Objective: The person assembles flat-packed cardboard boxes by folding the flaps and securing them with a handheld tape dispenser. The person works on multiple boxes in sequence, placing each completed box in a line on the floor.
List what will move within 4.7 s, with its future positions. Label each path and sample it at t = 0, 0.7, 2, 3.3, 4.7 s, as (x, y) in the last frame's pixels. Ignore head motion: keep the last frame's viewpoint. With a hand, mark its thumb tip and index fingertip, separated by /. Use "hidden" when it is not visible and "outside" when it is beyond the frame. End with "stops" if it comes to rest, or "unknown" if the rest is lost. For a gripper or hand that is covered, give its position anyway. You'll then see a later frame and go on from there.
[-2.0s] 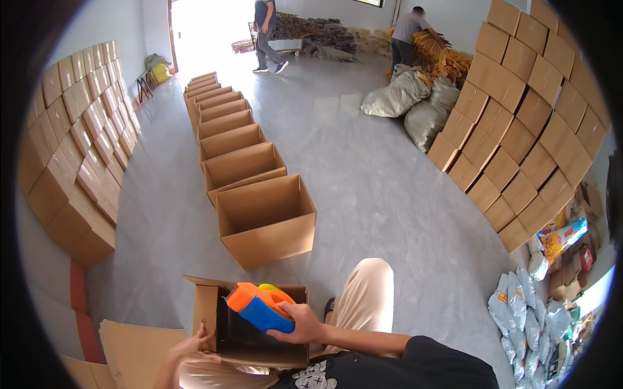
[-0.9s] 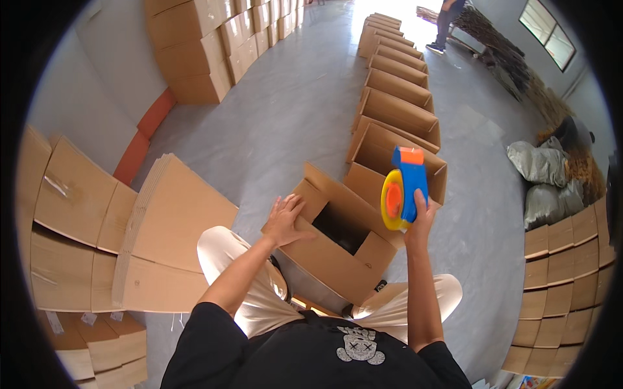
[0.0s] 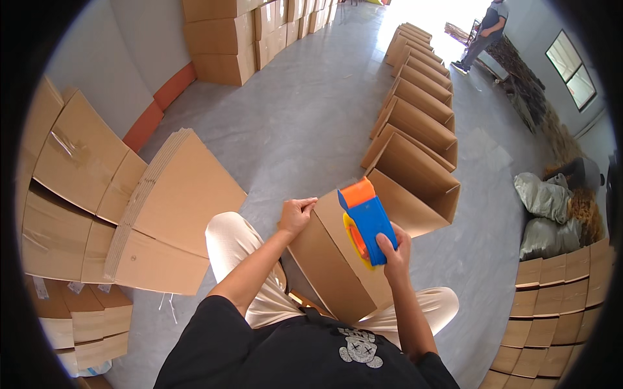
blue and orange tape dispenser: (367, 224) (347, 246) (360, 266) (387, 313) (330, 289)
brown cardboard box: (336, 258) (334, 259) (333, 250) (347, 259) (313, 193)
left hand: (312, 203)/(315, 198) (316, 195)/(316, 195) (294, 169)/(291, 174) (320, 203)/(312, 212) (304, 174)/(289, 141)
right hand: (378, 234)/(373, 231) (361, 253)/(355, 250) (367, 276)/(366, 273) (390, 320)/(391, 318) (326, 277)/(324, 289)

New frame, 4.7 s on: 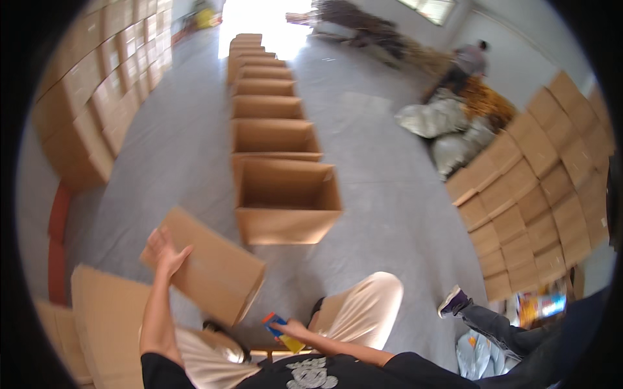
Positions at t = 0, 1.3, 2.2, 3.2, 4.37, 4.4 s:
blue and orange tape dispenser: (282, 332) (387, 252) (376, 249) (354, 248) (316, 253) (318, 253)
brown cardboard box: (206, 265) (280, 232) (295, 255) (274, 160) stops
left hand: (190, 250)/(162, 227) (157, 271)/(165, 258) (294, 276)/(298, 284) (260, 193)/(256, 192) (112, 339)/(100, 334) (113, 338)/(102, 333)
right hand: (271, 325)/(278, 335) (385, 262)/(385, 258) (373, 259)/(374, 256) (356, 256)/(354, 254) (318, 260)/(318, 258) (319, 260)/(319, 258)

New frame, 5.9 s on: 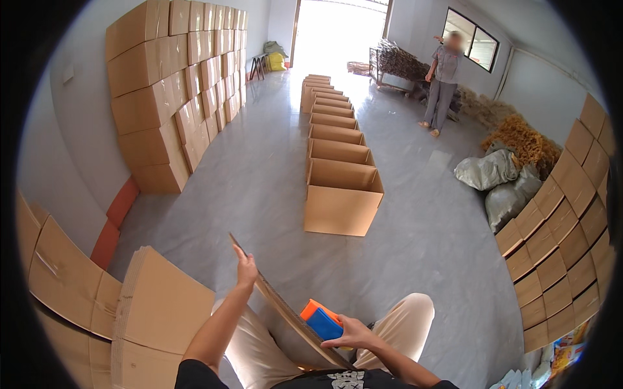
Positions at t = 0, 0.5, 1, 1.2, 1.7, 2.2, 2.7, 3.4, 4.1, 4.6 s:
blue and orange tape dispenser: (322, 321) (338, 321) (369, 296) (398, 287) (377, 346) (329, 316) (364, 275) (308, 287) (307, 295) (337, 318)
brown cardboard box: (287, 311) (292, 312) (290, 295) (303, 293) (317, 318) (320, 308) (316, 312) (315, 321) (313, 316) (318, 319)
left hand: (251, 254)/(232, 244) (253, 269)/(233, 250) (231, 273)/(232, 245) (240, 268)/(256, 245) (271, 300)/(291, 277) (277, 335)/(279, 306) (291, 287)/(271, 265) (283, 280)/(287, 275) (287, 271)/(289, 277) (277, 284)/(277, 286)
right hand: (323, 345)/(333, 321) (334, 337)/(347, 324) (357, 306)/(373, 303) (386, 293)/(392, 293) (385, 367)/(385, 350) (333, 329)/(336, 322) (380, 275)/(370, 275) (317, 288)/(315, 290) (317, 293)/(315, 295) (342, 323)/(345, 322)

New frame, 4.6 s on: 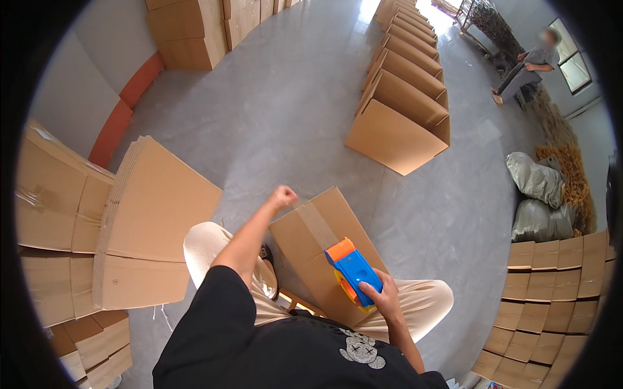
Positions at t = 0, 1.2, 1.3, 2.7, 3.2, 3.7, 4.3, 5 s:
blue and orange tape dispenser: (354, 274) (376, 310) (363, 292) (332, 282) (439, 249) (437, 241) (412, 246) (422, 261)
brown cardboard box: (328, 255) (332, 250) (320, 233) (295, 198) (356, 198) (386, 160) stops
brown cardboard box: hidden hidden hidden (153, 227) (153, 227) (153, 227) (158, 229) (295, 233)
left hand: (297, 197)/(295, 199) (309, 195)/(304, 190) (306, 187)/(301, 166) (285, 177)/(262, 140) (317, 190)/(296, 149) (193, 180)/(154, 161) (143, 233)/(132, 226) (277, 235)/(278, 237)
right hand: (360, 285)/(360, 280) (384, 320)/(379, 316) (371, 300)/(369, 297) (327, 271)/(335, 278) (436, 253)/(430, 250) (435, 243)/(432, 244) (413, 243)/(410, 246) (421, 275)/(418, 260)

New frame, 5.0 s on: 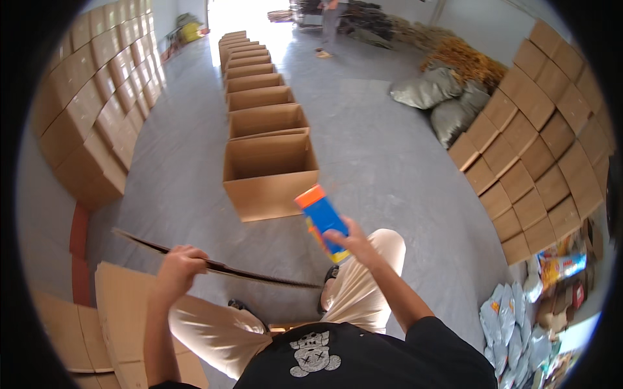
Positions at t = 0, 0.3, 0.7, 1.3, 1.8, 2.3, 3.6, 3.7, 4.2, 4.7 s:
blue and orange tape dispenser: (323, 223) (293, 266) (297, 264) (350, 237) (285, 286) (267, 259) (258, 259) (261, 260) (259, 261) (286, 273)
brown cardboard box: (222, 266) (258, 271) (243, 285) (259, 265) (272, 271) (273, 266) (275, 277) (272, 277) stops
left hand: (202, 271)/(204, 272) (253, 268)/(251, 270) (193, 267)/(164, 248) (191, 255)/(198, 221) (243, 299)/(232, 261) (240, 300)/(232, 285) (230, 249)/(226, 241) (226, 245)/(222, 239) (236, 242)/(244, 244) (207, 236)/(206, 239)
right hand: (326, 233)/(324, 225) (293, 291)/(306, 266) (294, 289)/(312, 267) (353, 250)/(357, 240) (292, 302)/(294, 280) (279, 258)/(276, 258) (265, 255)/(268, 255) (270, 258)/(271, 258) (269, 258)/(269, 260) (292, 279)/(294, 272)

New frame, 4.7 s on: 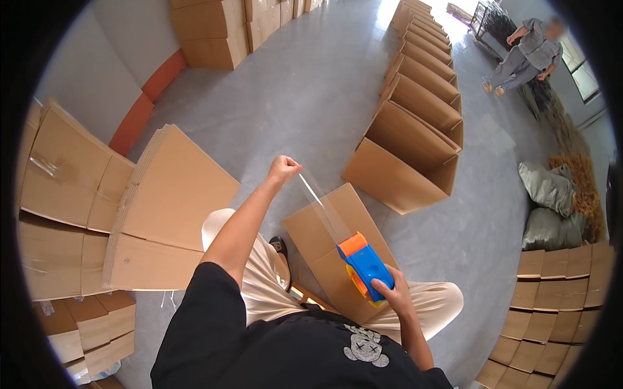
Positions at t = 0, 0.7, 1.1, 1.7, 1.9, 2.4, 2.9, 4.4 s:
blue and orange tape dispenser: (366, 268) (364, 265) (390, 315) (356, 246) (383, 297) (330, 263) (387, 273) (466, 262)
brown cardboard box: (340, 253) (344, 251) (350, 257) (314, 190) (314, 190) (330, 211) (344, 231) (390, 203)
left hand: (302, 168)/(298, 171) (324, 190)/(320, 204) (327, 195)/(316, 206) (310, 169)/(304, 145) (309, 168)/(300, 138) unknown
right hand: (371, 281)/(371, 271) (371, 277)/(368, 273) (395, 324)/(394, 323) (363, 259)/(361, 253) (386, 303)/(388, 302) (322, 254)/(335, 260) (394, 261)/(386, 265) (480, 276)/(470, 267)

